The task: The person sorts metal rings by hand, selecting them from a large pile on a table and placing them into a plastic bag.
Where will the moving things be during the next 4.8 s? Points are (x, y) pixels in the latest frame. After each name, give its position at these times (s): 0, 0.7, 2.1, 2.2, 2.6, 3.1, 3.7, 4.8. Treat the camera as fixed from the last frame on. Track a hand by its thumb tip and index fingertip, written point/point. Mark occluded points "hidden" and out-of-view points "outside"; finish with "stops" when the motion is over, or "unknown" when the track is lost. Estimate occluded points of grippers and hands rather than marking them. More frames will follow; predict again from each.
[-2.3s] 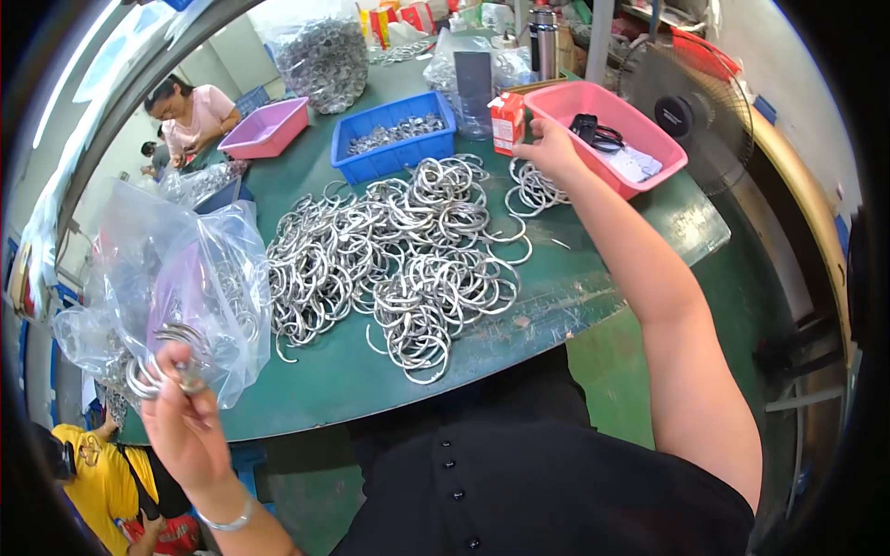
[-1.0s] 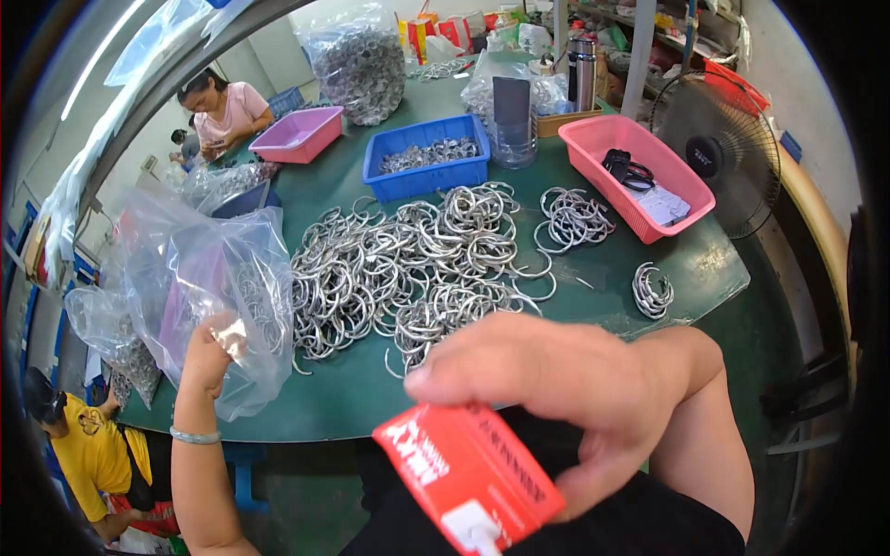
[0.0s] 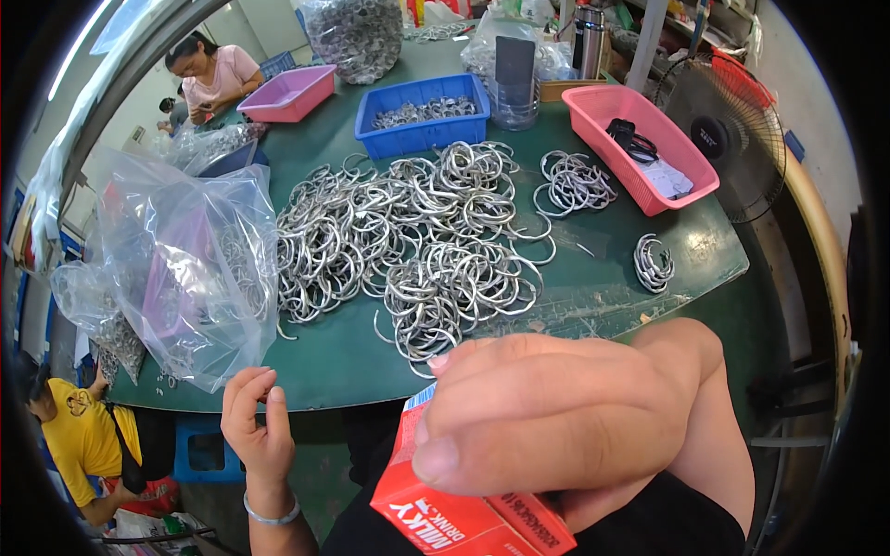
red milk drink carton: (459, 507) (494, 508) (542, 453) (547, 445) (555, 416) (578, 354) (548, 98) (530, 123)
left hand: (271, 391)/(270, 378) (294, 392)/(294, 379) (322, 384)/(321, 374) (325, 382)/(324, 372) (326, 367)/(327, 359) (330, 363)/(331, 353) (339, 362)/(337, 353) (345, 362)/(340, 351)
right hand: (502, 538)/(420, 456) (525, 541)/(446, 464) (563, 498)/(490, 425) (568, 494)/(495, 419) (568, 476)/(505, 386) (585, 436)/(514, 310) (536, 98)/(547, 61) (475, 212)/(467, 191)

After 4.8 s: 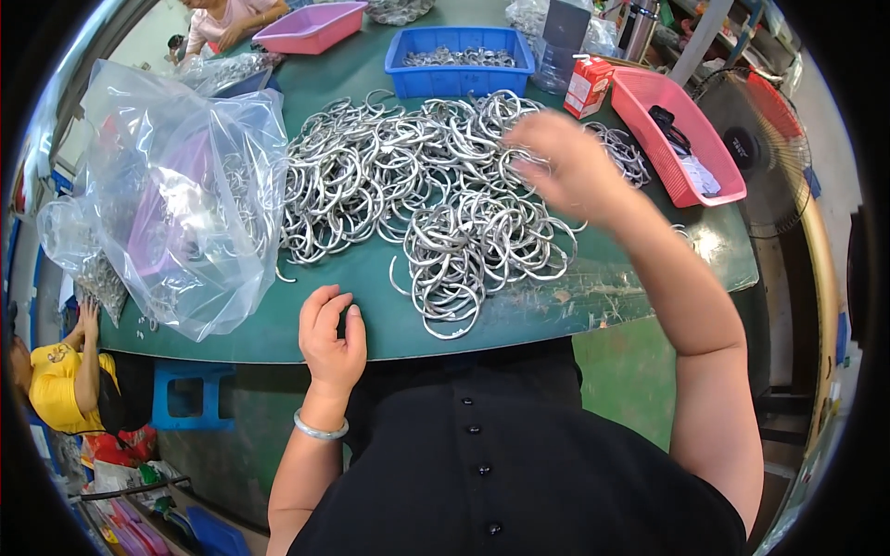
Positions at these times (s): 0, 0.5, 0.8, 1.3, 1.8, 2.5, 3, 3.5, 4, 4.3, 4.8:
open silver metal ring: hidden hidden hidden hidden (440, 220) (427, 229) (403, 246) (404, 308) (401, 310) (368, 343) (374, 351)
left hand: (349, 310)/(345, 297) (396, 318)/(386, 290) (420, 319)/(394, 277) (426, 324)/(406, 283) (423, 321)/(404, 286) (421, 319)/(401, 284) (401, 317)/(385, 288) (374, 318)/(393, 320) (366, 319)/(383, 325) (350, 334)/(362, 341) (368, 345)/(377, 339)
right hand: (518, 164)/(512, 140) (474, 240)/(471, 230) (445, 200)/(439, 195) (436, 205)/(428, 198) (458, 202)/(460, 199) (445, 226)/(450, 228) (445, 252)/(443, 247) (449, 310)/(436, 286) (449, 314)/(437, 286) (483, 340)/(469, 329) (485, 351)/(475, 345)

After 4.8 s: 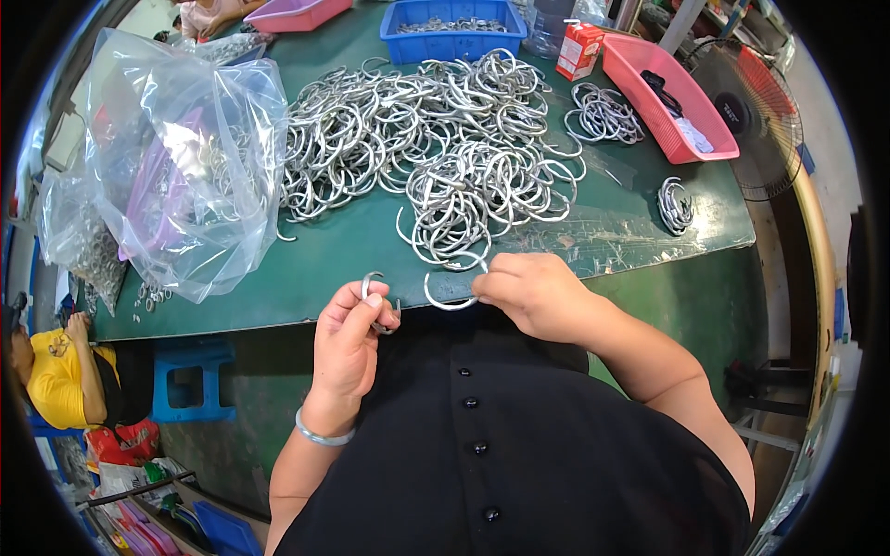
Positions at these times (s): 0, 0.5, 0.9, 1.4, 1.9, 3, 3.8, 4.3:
open silver metal ring: (380, 303) (418, 297) (413, 296) (407, 297) (372, 296) (407, 296) (372, 299) (365, 299)
open silver metal ring: (456, 284) (432, 267) (430, 266) (422, 275) (377, 290) hidden hidden hidden
open silver metal ring: hidden hidden hidden (453, 251) (452, 259) (442, 262) (391, 279) (372, 295)
left hand: (374, 296)/(382, 289) (404, 290)/(420, 288) (398, 285)/(411, 291) (388, 287)/(401, 292) (351, 288)/(363, 293) (406, 294)/(410, 281) (365, 295)/(371, 292) (358, 297)/(358, 292)
right hand: (494, 298)/(483, 291) (459, 287)/(440, 288) (450, 289)/(429, 289) (445, 301)/(427, 301) (479, 277)/(477, 269) (470, 284)/(460, 283) (459, 287)/(452, 277) (454, 272)/(443, 258)

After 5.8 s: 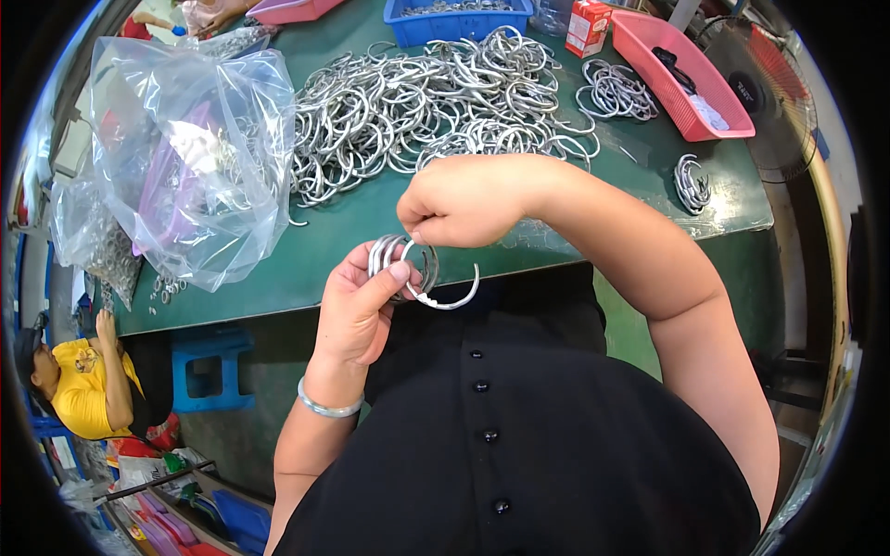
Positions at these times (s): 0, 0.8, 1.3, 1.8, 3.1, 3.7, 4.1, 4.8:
open silver metal ring: (396, 267) (365, 257) (278, 236) (252, 234) (282, 243) (297, 248) (298, 262) (313, 278)
open silver metal ring: (438, 277) (403, 253) (321, 212) (294, 210) (336, 220) (350, 233) (356, 239) (368, 244)
left hand: (403, 266)/(402, 251) (367, 255)/(363, 242) (284, 245)/(270, 221) (258, 244)/(244, 218) (292, 247)/(280, 221) (319, 257)/(300, 235) (337, 270)/(308, 249) (361, 291)/(328, 269)
right hand: (422, 238)/(434, 235) (427, 252)/(407, 231) (452, 423)/(431, 418) (450, 411)/(431, 410) (436, 244)/(419, 224) (403, 251)/(394, 222) (406, 254)/(398, 219) (403, 252)/(402, 227)

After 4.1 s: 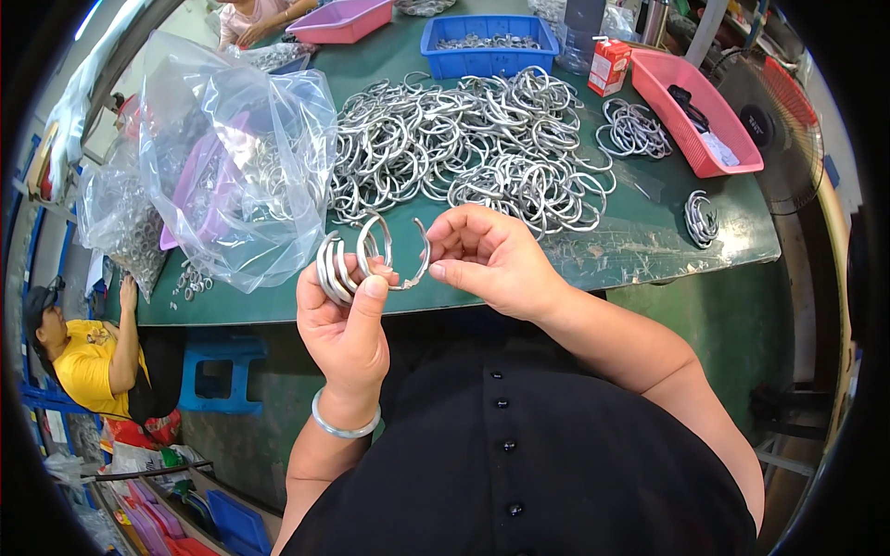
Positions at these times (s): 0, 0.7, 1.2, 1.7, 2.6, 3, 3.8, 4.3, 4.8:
open silver metal ring: (339, 270) (351, 286) (357, 270) (226, 243) hidden hidden hidden hidden hidden
open silver metal ring: (394, 254) (404, 260) (397, 257) (255, 223) hidden hidden hidden hidden hidden
left hand: (375, 280)/(349, 259) (394, 301)/(367, 279) (359, 268)/(354, 254) (225, 247)/(211, 223) (258, 190)/(257, 184) (258, 203)/(256, 193) (472, 234)/(460, 198) (465, 235)/(464, 214) (447, 228)/(451, 211)
right hand: (436, 272)/(432, 240) (434, 270)/(435, 247) (440, 264)/(446, 250) (465, 285)/(466, 281) (488, 171)/(496, 168) (490, 164)/(497, 165) (491, 171)/(500, 168) (476, 168)/(482, 165) (467, 162)/(470, 155)

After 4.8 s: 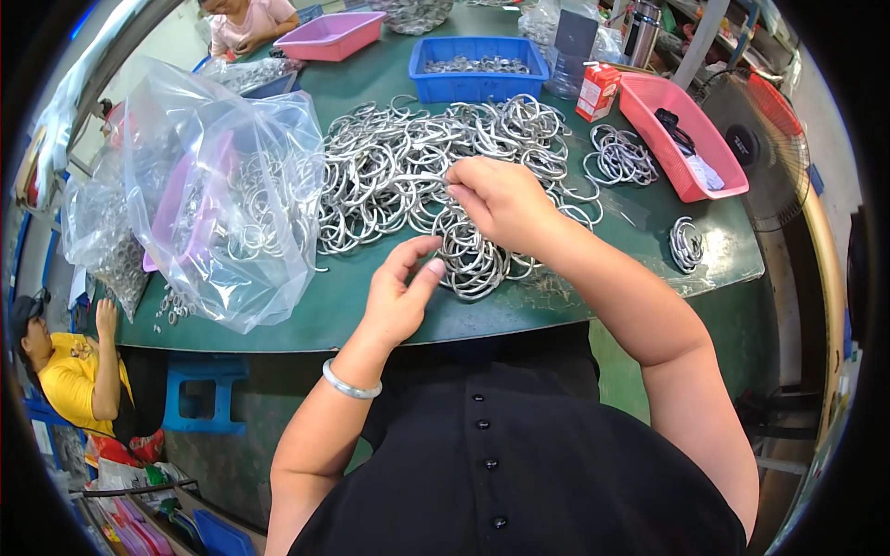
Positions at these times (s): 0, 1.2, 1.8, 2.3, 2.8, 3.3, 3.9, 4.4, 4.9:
open silver metal ring: (428, 192) (420, 270) (402, 289) (404, 294) (406, 298) (413, 306) (419, 308) stops
left hand: (438, 260)/(442, 242) (389, 273)/(399, 264) (375, 282)/(388, 289) (377, 286)/(393, 289) (378, 287)/(393, 289) (384, 289)/(402, 294) (388, 290)/(407, 294) stops
right hand: (460, 194)/(463, 187) (474, 210)/(469, 199) (465, 204)/(467, 200) (459, 203)/(456, 201) (471, 205)/(463, 197) (476, 203)/(466, 195) (480, 217)/(469, 209) (465, 218)/(454, 211) (470, 214)/(459, 207)

